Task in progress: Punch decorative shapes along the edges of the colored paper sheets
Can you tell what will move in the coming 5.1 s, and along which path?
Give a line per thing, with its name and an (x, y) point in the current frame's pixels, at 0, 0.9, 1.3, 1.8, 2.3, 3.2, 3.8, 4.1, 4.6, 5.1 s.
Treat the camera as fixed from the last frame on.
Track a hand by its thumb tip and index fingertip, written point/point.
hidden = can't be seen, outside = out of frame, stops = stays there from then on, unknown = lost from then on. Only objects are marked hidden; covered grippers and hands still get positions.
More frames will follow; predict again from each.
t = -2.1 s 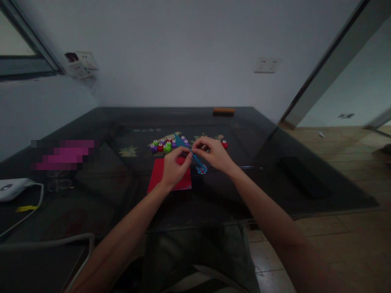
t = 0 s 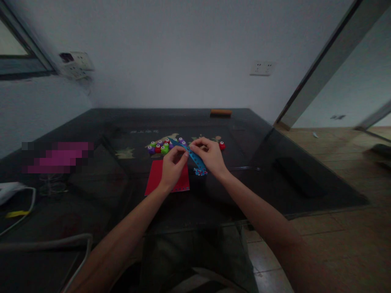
blue paper sheet with punched edge: (189, 154) (189, 148) (189, 148) (200, 150) (204, 145) (205, 144) (207, 147) (210, 148) (229, 153) (234, 165)
left hand: (189, 153)/(188, 154) (182, 148)/(180, 150) (183, 150)/(181, 151) (195, 163)/(194, 161) (200, 161)/(197, 158) (191, 153)/(191, 159) (191, 154)/(190, 157) (195, 158)/(194, 161) (203, 166)/(209, 160) (220, 184)/(227, 181)
right hand: (190, 146)/(191, 148) (202, 170)/(200, 171) (203, 165)/(201, 166) (216, 148)/(214, 150) (221, 146)/(220, 142) (222, 146)/(220, 141) (220, 147)/(220, 144) (225, 144)/(225, 145) (240, 148)/(242, 148) (242, 158)/(245, 160)

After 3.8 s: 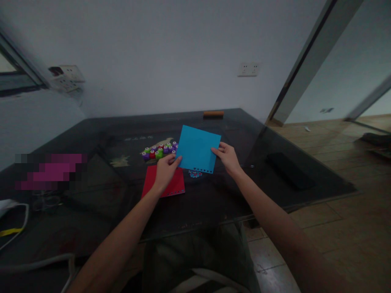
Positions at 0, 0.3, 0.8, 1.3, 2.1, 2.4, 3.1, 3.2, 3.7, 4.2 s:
blue paper sheet with punched edge: (199, 149) (202, 149) (221, 153) (227, 164) (225, 168) stops
left hand: (183, 157)/(183, 160) (187, 160)/(186, 163) (195, 168)/(200, 162) (213, 184)/(220, 180) (212, 185)/(217, 183) (212, 184)/(216, 182) (211, 184)/(215, 183) (211, 184)/(215, 183) (211, 183)/(215, 183) (174, 157)/(178, 155)
right hand: (211, 148)/(211, 145) (215, 145)/(216, 146) (231, 147)/(233, 148) (233, 157)/(237, 158) (233, 157)/(234, 151) (228, 160)/(228, 153) (227, 160)/(228, 154) (227, 160)/(228, 154) (227, 160)/(228, 153) (224, 154)/(225, 149)

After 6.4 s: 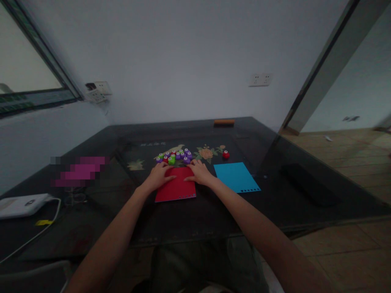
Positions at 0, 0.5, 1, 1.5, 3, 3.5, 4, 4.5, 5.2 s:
red paper sheet: (176, 183) (176, 183) (175, 180) (175, 175) (187, 158) (195, 149) (206, 149) stops
small red craft punch: (166, 160) (166, 160) (166, 160) (166, 160) (166, 160) (166, 160) (166, 160) (167, 160) (157, 159)
left hand: (176, 176)/(174, 168) (172, 171)/(175, 167) (169, 164)/(171, 163) (165, 158)/(165, 158) (175, 163)/(177, 163) (157, 158)/(158, 158) (166, 158)/(164, 156) (169, 161)/(164, 158) (161, 155)/(161, 154)
right hand: (184, 181)/(186, 166) (184, 181)/(186, 165) (183, 174)/(188, 161) (186, 170)/(187, 168) (194, 166)/(194, 163) (200, 160)/(200, 156) (210, 160)/(210, 156) stops

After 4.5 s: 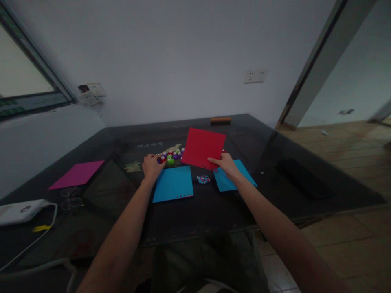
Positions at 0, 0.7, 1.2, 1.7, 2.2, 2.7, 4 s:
red paper sheet: (203, 148) (203, 148) (204, 148) (203, 148) (203, 149) (204, 147) (209, 141)
small red craft punch: (164, 160) (154, 159) (152, 169) (155, 162) (168, 168) (175, 166) (184, 163)
left hand: (166, 161)/(161, 158) (157, 156)/(157, 154) (156, 173)/(155, 169) (161, 165)/(159, 159) (172, 163)/(175, 163) (177, 164)/(179, 162) (186, 161)/(188, 161)

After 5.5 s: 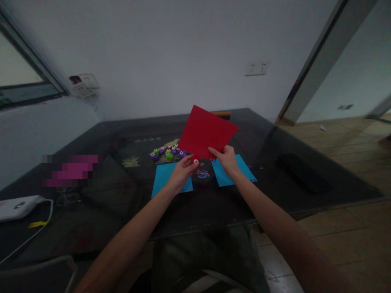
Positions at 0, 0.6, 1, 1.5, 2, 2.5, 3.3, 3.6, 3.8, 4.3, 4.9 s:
right hand: (209, 148)/(209, 145) (206, 151)/(205, 148) (202, 154)/(204, 145) (202, 155)/(204, 146) (202, 155)/(204, 148) stops

